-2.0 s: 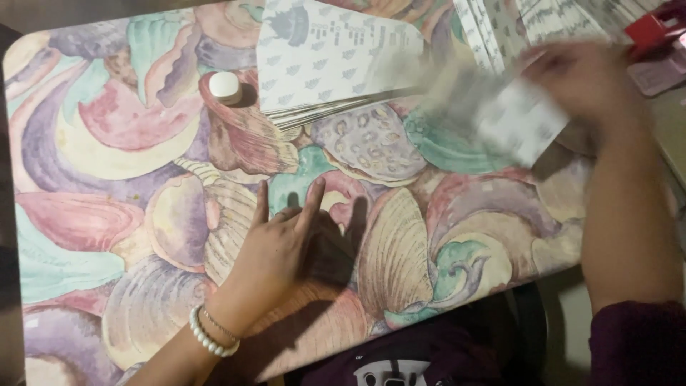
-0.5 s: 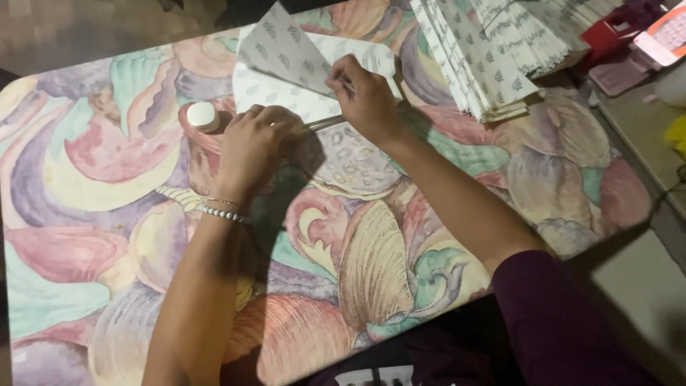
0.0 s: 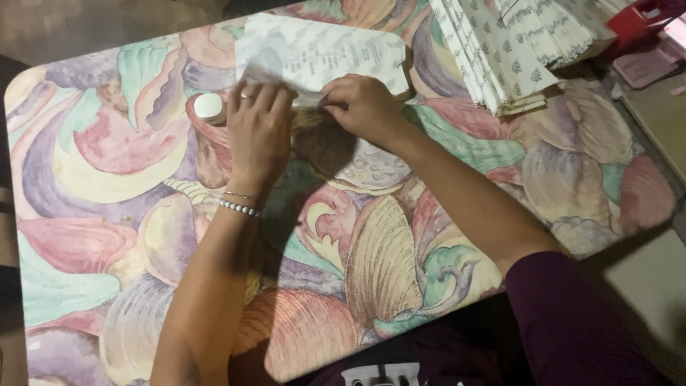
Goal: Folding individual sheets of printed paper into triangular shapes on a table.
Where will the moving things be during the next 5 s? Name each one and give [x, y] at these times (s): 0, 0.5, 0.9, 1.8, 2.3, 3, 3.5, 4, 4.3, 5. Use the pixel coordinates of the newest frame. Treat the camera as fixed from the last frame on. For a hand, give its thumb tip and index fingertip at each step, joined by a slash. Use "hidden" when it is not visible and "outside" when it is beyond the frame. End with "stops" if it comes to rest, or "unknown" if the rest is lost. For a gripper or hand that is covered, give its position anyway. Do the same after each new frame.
white leaf-printed paper sheets: [311, 73] [299, 51] [295, 57] [288, 54] [332, 194] [325, 149] [319, 150] [321, 156] [331, 164] [318, 135]
left hand: [294, 112]/[293, 99] [273, 123]/[285, 129] [278, 114]/[290, 120] [221, 73]/[221, 84] [278, 172]/[268, 167] [268, 163]/[255, 143] [259, 165]/[246, 139] [251, 175]/[250, 166] [262, 162]/[259, 133] [237, 161]/[246, 147]
right hand: [324, 109]/[329, 109] [332, 76]/[332, 75] [330, 80]/[332, 85] [336, 88]/[354, 33] [350, 233]/[324, 201] [387, 151]/[406, 81] [393, 149]/[415, 76] [388, 147]/[399, 123] [388, 131]/[403, 118] [380, 143]/[396, 105]

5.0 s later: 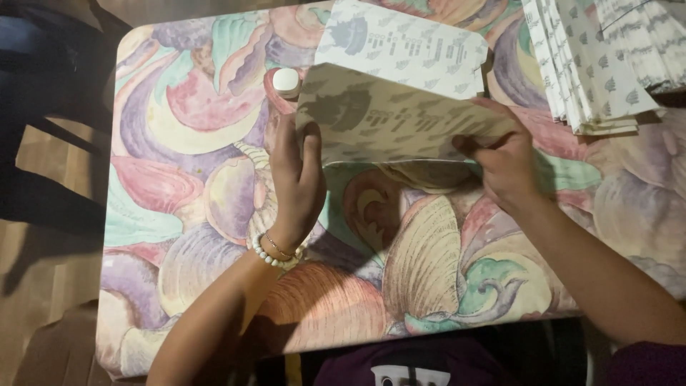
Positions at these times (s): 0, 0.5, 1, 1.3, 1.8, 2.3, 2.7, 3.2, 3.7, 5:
white leaf-printed paper sheets: [394, 120] [393, 119] [390, 120] [385, 118] [380, 135] [401, 224] [400, 226] [400, 228] [398, 230] [407, 229]
left hand: [309, 134]/[319, 122] [317, 134]/[315, 108] [317, 133]/[316, 107] [315, 139]/[317, 123] [322, 157]/[327, 138] [330, 172]/[336, 154] [340, 166]/[341, 167] [335, 172]/[334, 175] [341, 175]/[336, 180] [348, 196]/[354, 180]
right hand: [446, 141]/[471, 105] [443, 149]/[459, 124] [472, 111]/[489, 86] [420, 96]/[428, 71] [422, 88]/[425, 87] [393, 164]/[392, 161] [394, 163]/[395, 165] [402, 173]/[397, 175] [398, 176]/[379, 170] [444, 177]/[424, 172]

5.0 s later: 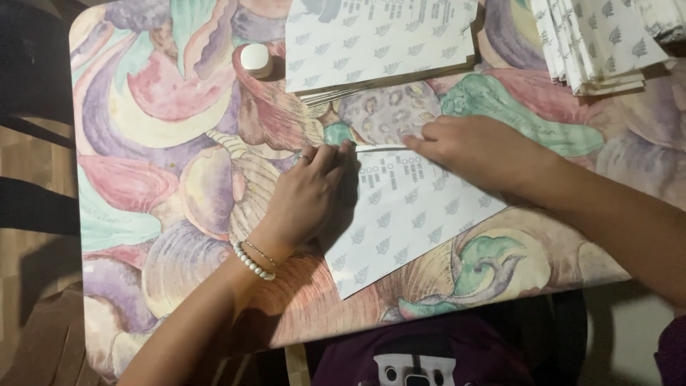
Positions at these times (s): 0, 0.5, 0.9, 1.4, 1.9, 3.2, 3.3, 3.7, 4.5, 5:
left hand: [334, 179]/[340, 161] [337, 179]/[340, 171] [337, 172]/[354, 157] [346, 198]/[383, 140] [353, 190]/[381, 154] [380, 168]/[410, 145] [382, 169]/[410, 145] [383, 168]/[405, 145] [336, 186]/[357, 154] [402, 167]/[405, 136]
right hand: [435, 150]/[414, 147] [433, 156]/[392, 148] [430, 152]/[389, 148] [485, 154]/[449, 144] [461, 157]/[429, 146] [484, 150]/[444, 131] [472, 152]/[419, 137] [516, 163]/[483, 145] [455, 152]/[407, 142] [537, 154]/[491, 141]

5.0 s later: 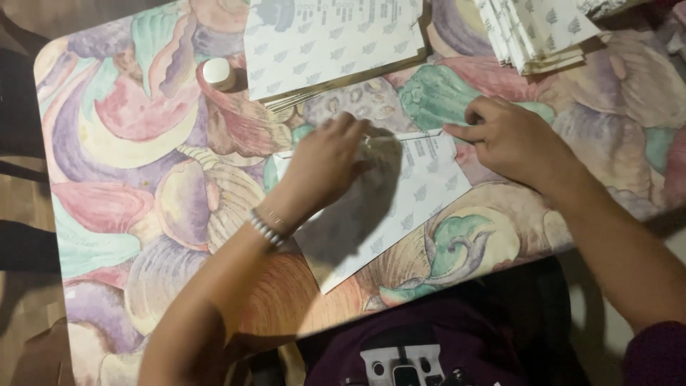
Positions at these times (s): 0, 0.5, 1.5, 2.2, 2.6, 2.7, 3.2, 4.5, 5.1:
white leaf-printed paper sheets: [370, 198] [412, 109] [355, 98] [398, 188] [383, 184] [376, 185] [406, 183] [403, 189] [403, 188]
left hand: [363, 161]/[363, 131] [353, 123]/[346, 121] [285, 144]/[291, 134] [307, 179]/[305, 156] [301, 183]/[308, 177] [298, 183]/[307, 178] [321, 222]/[326, 212] [331, 243]/[333, 242] [334, 243]/[337, 242]
right hand: [489, 136]/[447, 129] [501, 68]/outside [365, 117]/[377, 79] [391, 152]/[347, 149] [359, 158]/[331, 149] [353, 183]/[327, 166] [359, 284]/[357, 246] [394, 229]/[383, 222] [391, 230]/[383, 223]

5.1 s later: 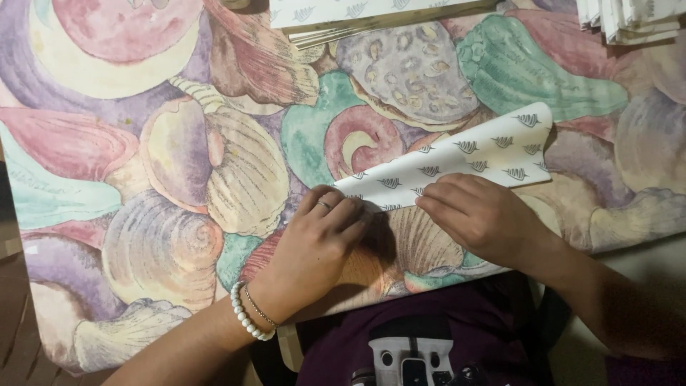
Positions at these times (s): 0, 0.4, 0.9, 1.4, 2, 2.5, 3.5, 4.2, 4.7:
left hand: [366, 223]/[366, 221] [352, 228]/[368, 219] [343, 226]/[365, 215] [350, 223]/[372, 209] [358, 232]/[369, 210] [366, 258]/[393, 205] [386, 223]/[403, 212] [367, 214]/[396, 209] [401, 221]/[418, 193]
right hand: [427, 212]/[418, 203] [472, 203]/[450, 195] [493, 202]/[471, 190] [505, 206]/[484, 193] [411, 205]/[394, 154] [505, 127]/[504, 121] [524, 190]/[507, 184] [517, 191]/[491, 187] [445, 168]/[434, 131]

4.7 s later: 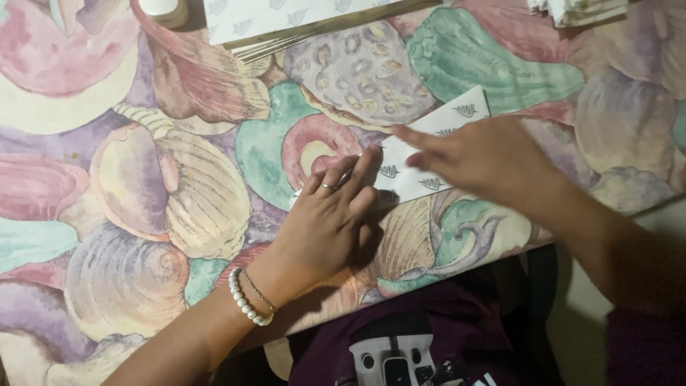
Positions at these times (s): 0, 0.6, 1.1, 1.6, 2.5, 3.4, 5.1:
left hand: [370, 224]/[385, 194] [377, 231]/[410, 191] [383, 198]/[394, 186] [353, 216]/[395, 184] [377, 268]/[377, 209] [368, 254]/[372, 216] [251, 147]/[209, 82]
right hand: [410, 166]/[399, 128] [457, 180]/[451, 168] [496, 180]/[473, 176] [432, 191]/[408, 141] [451, 202]/[427, 197] [411, 166]/[395, 129] unknown

